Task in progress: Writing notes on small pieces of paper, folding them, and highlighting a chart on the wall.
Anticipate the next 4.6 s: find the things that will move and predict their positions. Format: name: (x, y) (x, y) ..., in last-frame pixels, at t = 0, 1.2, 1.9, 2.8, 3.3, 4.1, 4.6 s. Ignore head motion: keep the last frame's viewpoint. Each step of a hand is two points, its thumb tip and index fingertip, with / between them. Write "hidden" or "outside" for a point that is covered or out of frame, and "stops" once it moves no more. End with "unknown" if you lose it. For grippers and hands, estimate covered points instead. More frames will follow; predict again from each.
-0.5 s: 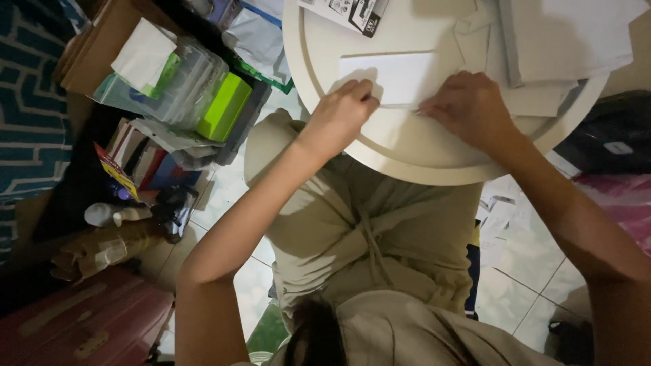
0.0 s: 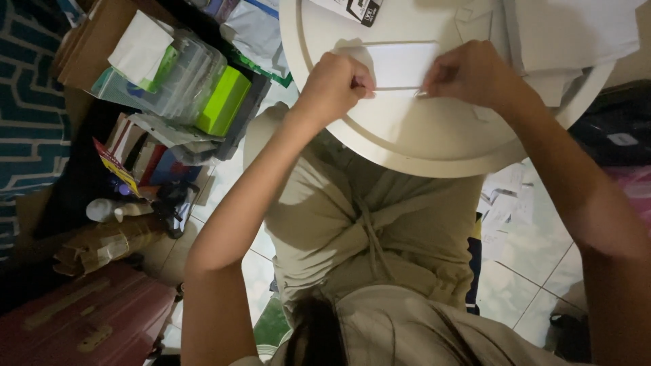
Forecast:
small folded white paper strip: (397, 89) (409, 85) (408, 86) (409, 110) (398, 106) (398, 98) (395, 114)
stack of white index cards: (389, 66) (389, 66) (389, 66) (389, 66) (389, 66) (389, 66) (380, 53)
left hand: (365, 92)/(372, 90) (396, 89)/(381, 92) (393, 86)/(378, 87) (392, 116)/(393, 111) (377, 115)/(381, 98) (380, 98)/(375, 96) (386, 108)/(402, 75)
right hand: (432, 95)/(430, 84) (430, 87)/(433, 82) (430, 85)/(434, 83) (436, 112)/(430, 103) (420, 114)/(422, 107) (422, 101)/(427, 101) (430, 112)/(412, 97)

